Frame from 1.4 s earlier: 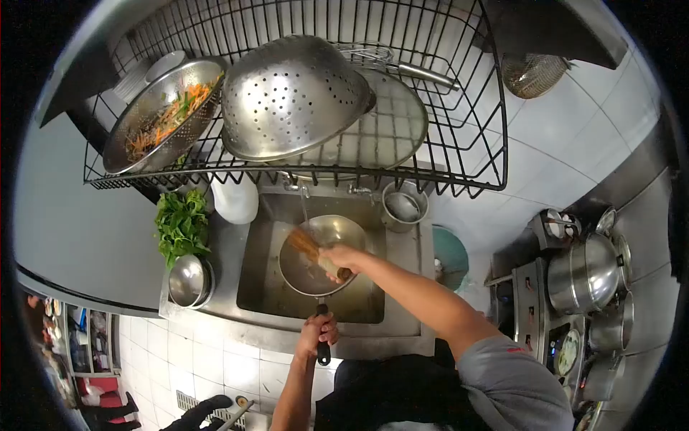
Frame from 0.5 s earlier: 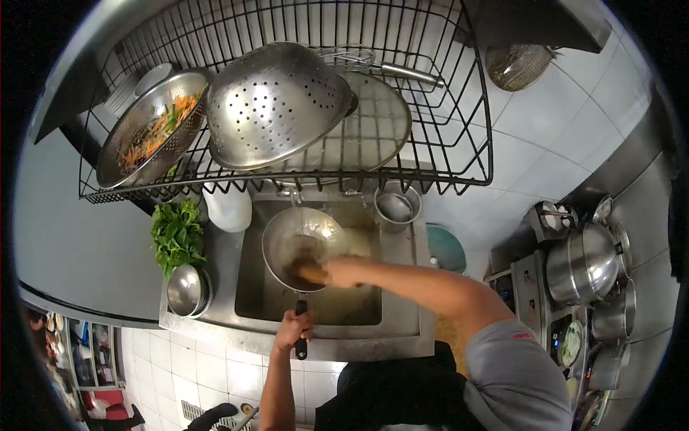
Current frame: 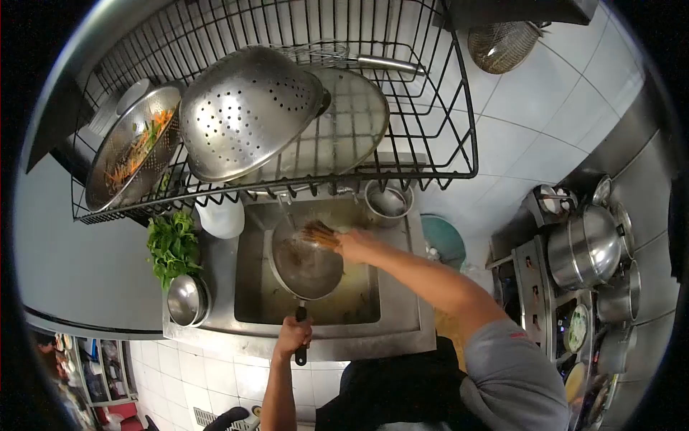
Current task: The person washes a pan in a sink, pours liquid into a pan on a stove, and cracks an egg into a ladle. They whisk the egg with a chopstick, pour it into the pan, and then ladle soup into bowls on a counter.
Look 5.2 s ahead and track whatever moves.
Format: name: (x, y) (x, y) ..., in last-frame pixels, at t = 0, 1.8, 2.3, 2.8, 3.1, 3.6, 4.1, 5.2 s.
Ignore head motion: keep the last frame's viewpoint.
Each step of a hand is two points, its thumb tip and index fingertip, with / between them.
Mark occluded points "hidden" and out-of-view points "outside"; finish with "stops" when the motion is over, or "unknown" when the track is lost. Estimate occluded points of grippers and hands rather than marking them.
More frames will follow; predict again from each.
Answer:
steel pan with black handle: (306, 261) (253, 275) (320, 263) (418, 241) (499, 295) (498, 372) (506, 383) hidden
bamboo wok brush: (332, 240) (401, 253) stops
left hand: (310, 321)/(307, 328) (258, 344)/(255, 337) unknown
right hand: (337, 251)/(338, 237) (347, 196)/(347, 193) unknown

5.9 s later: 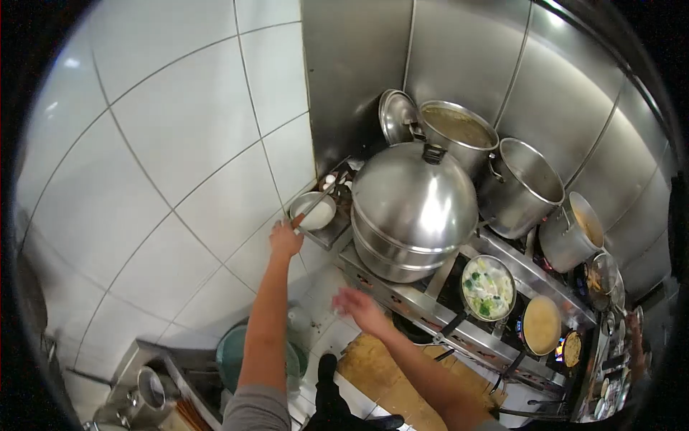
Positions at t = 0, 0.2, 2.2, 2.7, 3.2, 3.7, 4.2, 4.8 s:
long steel ladle: (313, 205) (325, 197) (508, 402) outside outside outside outside (435, 410)
left hand: (299, 230)/(283, 218) (310, 231)/(301, 231) (375, 281)/(368, 272) (394, 320)/(386, 308) outside/(433, 421) outside (395, 398)/(394, 402) (299, 228)/(301, 236)
right hand: (342, 301)/(337, 293) (312, 231)/(321, 227) (482, 415)/(472, 422) outside outside outside outside outside

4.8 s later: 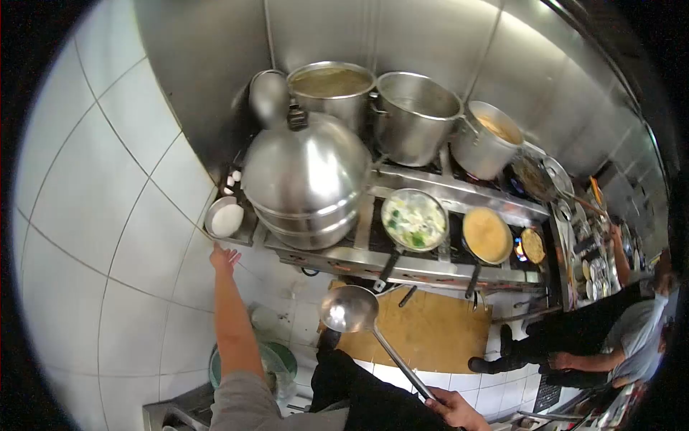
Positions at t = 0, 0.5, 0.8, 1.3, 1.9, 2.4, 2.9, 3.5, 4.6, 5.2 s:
long steel ladle: (395, 358) (306, 269) (253, 322) outside outside outside outside outside (443, 311) (441, 277)
steel bowl of white slurry: (224, 218) (226, 255) (214, 377) outside outside outside outside outside (374, 275) (399, 236)
left hand: (216, 240)/(223, 245) (217, 276)/(220, 278) (215, 395)/(218, 394) outside outside outside outside outside (348, 281)/(351, 273) (378, 241)/(382, 237)
right hand: (431, 403)/(425, 402) (346, 314)/(343, 303) (307, 336)/(297, 326) outside outside outside outside outside (466, 348)/(457, 338) (448, 321)/(455, 300)

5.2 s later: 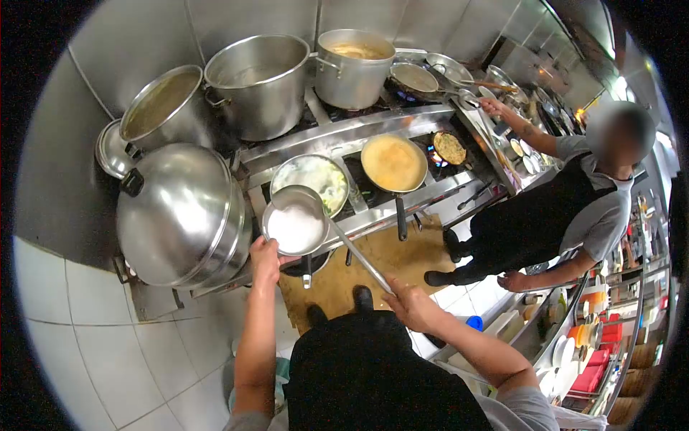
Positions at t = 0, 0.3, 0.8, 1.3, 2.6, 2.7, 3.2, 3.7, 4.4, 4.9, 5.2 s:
long steel ladle: (356, 253) (359, 243) (397, 208) (438, 187) (434, 186) (429, 194) (444, 176) (427, 187) (445, 181) (427, 190) (437, 189)
steel bowl of white slurry: (295, 225) (298, 219) (323, 193) (367, 171) (378, 144) (378, 143) (381, 137) (383, 128) (392, 121) (391, 118) (382, 125)
left hand: (277, 241)/(280, 233) (281, 233)/(283, 226) (306, 210)/(307, 202) (351, 181)/(352, 175) (364, 151)/(363, 147) (364, 149)/(364, 145) (365, 140)/(367, 139) (368, 130)/(370, 129) (377, 123)/(379, 124) (376, 119)/(379, 119) (367, 127)/(369, 126)
right hand: (388, 295)/(385, 269) (389, 277)/(380, 272) (432, 246)/(426, 220) (462, 220)/(450, 213) (441, 207)/(442, 199) (437, 208)/(435, 208) (453, 193)/(449, 198) (434, 206)/(435, 205) (453, 198)/(449, 204) (435, 205)/(433, 205) (446, 200)/(444, 205)

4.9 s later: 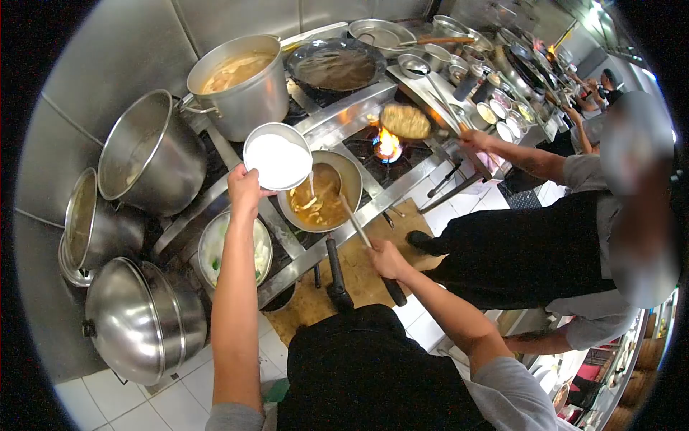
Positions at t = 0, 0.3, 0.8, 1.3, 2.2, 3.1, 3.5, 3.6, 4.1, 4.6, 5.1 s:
long steel ladle: (356, 225) (362, 230) (371, 207) (357, 235) (361, 226) (375, 206) (357, 234) (360, 233) (367, 215) (342, 254) (342, 236)
steel bowl of white slurry: (278, 156) (272, 167) (276, 168) (285, 162) (276, 162) (288, 161) (267, 178) (258, 191) (206, 344) (180, 392) (156, 376)
left hand: (257, 170)/(263, 165) (252, 180)/(257, 175) (257, 179)/(262, 177) (263, 172)/(269, 167) (256, 179)/(259, 170) (267, 175)/(270, 177) (250, 201)/(251, 191) (240, 217)/(242, 207) (202, 363)/(202, 352) (187, 409)/(184, 403) (167, 385)/(168, 386)
right hand: (368, 244)/(369, 241) (375, 243)/(375, 249) (380, 234)/(383, 219) (368, 245)/(373, 252) (369, 249)/(372, 244) (385, 233)/(386, 225) (371, 243)/(374, 247) (375, 243)/(374, 246) (380, 241)/(379, 230) (345, 253)/(346, 262) (348, 258)/(346, 256)

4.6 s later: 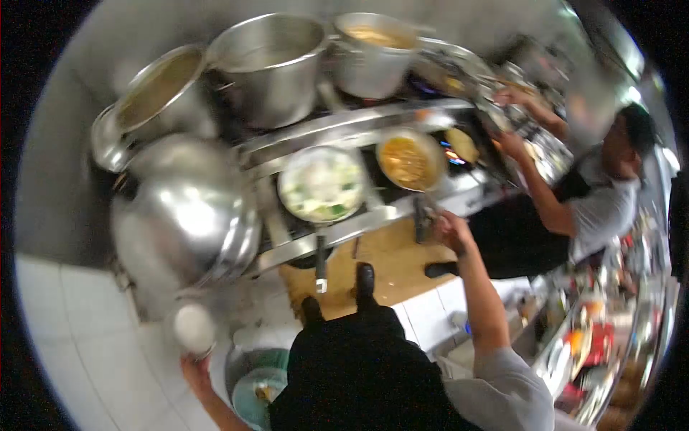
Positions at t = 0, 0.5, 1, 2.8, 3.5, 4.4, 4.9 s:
long steel ladle: (438, 210) (454, 190) (442, 197) (458, 361) (472, 362) (486, 388) (470, 430)
steel bowl of white slurry: (195, 328) (154, 308) stops
left hand: (192, 353)/(188, 345) (162, 322)/(160, 324) (193, 339)/(193, 338) (452, 364)/(451, 363) (468, 364)/(467, 363) (484, 383)/(484, 380) (472, 421)/(476, 416)
right hand: (441, 210)/(440, 217) (455, 208)/(449, 209) (438, 219)/(445, 210) (468, 390)/(467, 389) (480, 397)/(479, 395) outside/(501, 430) outside

